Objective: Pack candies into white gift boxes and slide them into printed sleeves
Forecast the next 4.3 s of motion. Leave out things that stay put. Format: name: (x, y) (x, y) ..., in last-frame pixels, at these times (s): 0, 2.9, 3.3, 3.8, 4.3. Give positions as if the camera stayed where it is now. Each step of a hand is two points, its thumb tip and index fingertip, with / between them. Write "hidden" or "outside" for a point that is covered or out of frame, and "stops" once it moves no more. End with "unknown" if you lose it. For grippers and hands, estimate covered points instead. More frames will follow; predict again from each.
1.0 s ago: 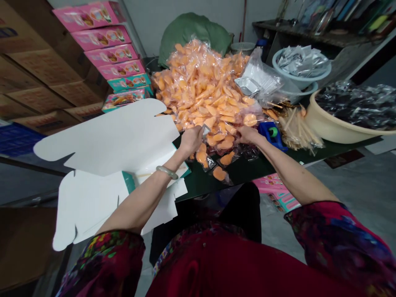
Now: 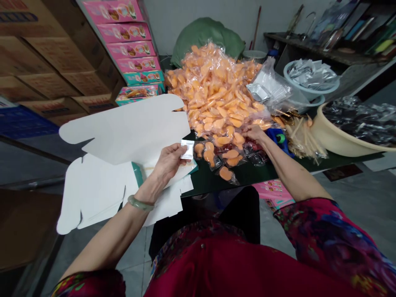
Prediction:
small silver sachet: (187, 149) hidden hidden hidden (154, 175)
wrapped foil tray: hidden hidden (161, 166) (176, 162) (178, 161)
wrapped orange drumstick candy: (226, 174) (226, 174) (226, 174) (224, 172) (258, 154)
left hand: (192, 146)/(185, 151) (170, 176)/(169, 157) (151, 152)/(148, 155) (178, 153)/(165, 154) (225, 159)/(228, 154)

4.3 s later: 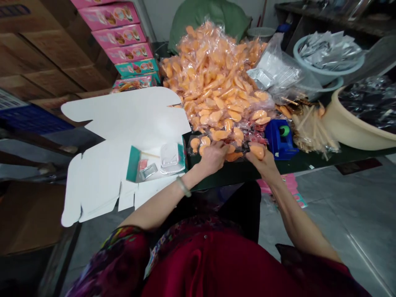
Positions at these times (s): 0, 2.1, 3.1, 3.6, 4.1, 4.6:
gold foil packet: hidden (236, 129) (148, 155) (148, 155) (148, 155) hidden
wrapped orange drumstick candy: (257, 150) (230, 164) (230, 164) (224, 156) (132, 161) (153, 170)
wrapped orange drumstick candy: hidden hidden hidden (261, 116) (249, 106) (139, 149)
left hand: (221, 154)/(225, 149) (167, 185)/(163, 156) (219, 175)/(225, 166) (229, 167)/(240, 161) (138, 163)/(136, 157) (145, 173)/(150, 172)
right hand: (245, 154)/(246, 147) (219, 123)/(217, 123) (246, 159)/(243, 156) (263, 120)/(261, 112) (238, 110)/(239, 104) (140, 148)/(143, 147)

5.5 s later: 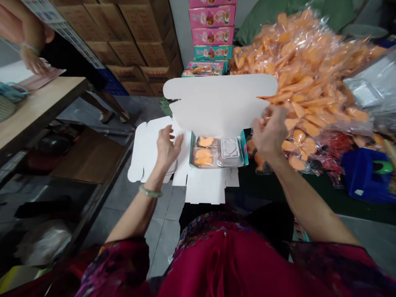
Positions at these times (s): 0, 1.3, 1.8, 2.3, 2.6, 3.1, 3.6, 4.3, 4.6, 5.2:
teal gift box with white interior: (217, 150) (213, 141) (212, 142) (212, 144) (212, 143) (216, 143) (216, 143) (213, 146) (214, 147) (224, 153)
left hand: (183, 137)/(177, 129) (184, 119)/(189, 126) (197, 139)/(188, 136) (199, 139)/(188, 134) (199, 139)/(188, 134) (178, 122)/(174, 129) (176, 129)/(183, 127) (205, 150)/(214, 128) (205, 149)/(222, 136) (214, 156)/(228, 145)

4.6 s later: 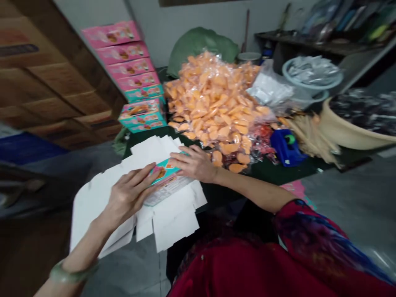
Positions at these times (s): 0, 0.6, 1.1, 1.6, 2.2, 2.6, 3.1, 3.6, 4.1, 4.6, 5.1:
teal gift box with white interior: (167, 177) (176, 181) (178, 183) (178, 181) (170, 177) (168, 175) (171, 177) (174, 176) (176, 176) (166, 177) (162, 183)
left hand: (155, 184)/(162, 168) (165, 188)/(168, 175) (165, 188)/(167, 174) (164, 190)/(165, 174) (164, 186)/(169, 176) (165, 186)/(169, 175) (163, 187)/(166, 178) (165, 182)/(167, 172) (165, 184)/(164, 173) (158, 190)/(159, 180) (165, 194)/(152, 195)
right hand: (174, 172)/(167, 162) (290, 153)/(297, 157) (295, 155)/(300, 156) (306, 149)/(311, 152) (241, 170)/(247, 176) (174, 156)/(189, 164) (186, 174)/(192, 176) (300, 152)/(307, 153) (303, 160)/(310, 164) (256, 177)/(260, 182) (148, 192)/(174, 194)

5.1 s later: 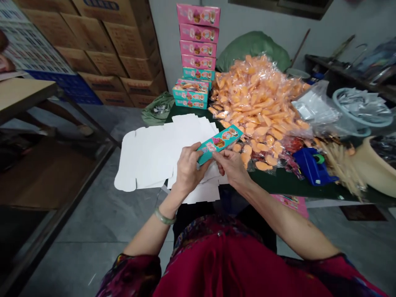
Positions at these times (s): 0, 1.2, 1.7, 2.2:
teal gift box with white interior: (218, 146) (202, 75) (193, 77) (193, 77)
white and teal box blank: (164, 154) (164, 154) (164, 154) (178, 156)
left hand: (211, 158)/(205, 154) (192, 79)/(191, 65) (192, 112)/(190, 104) (199, 190)/(196, 167)
right hand: (208, 148)/(219, 160) (226, 175)/(222, 176) (229, 164)/(225, 164) (219, 153)/(221, 151)

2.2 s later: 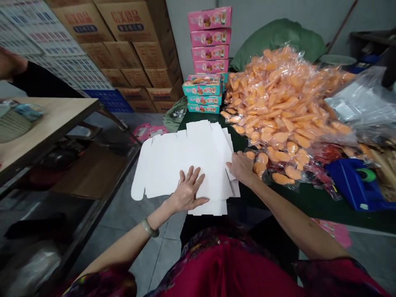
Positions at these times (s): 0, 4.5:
white and teal box blank: (186, 165) (195, 182)
right hand: (229, 162)/(231, 160) (223, 162)/(223, 160)

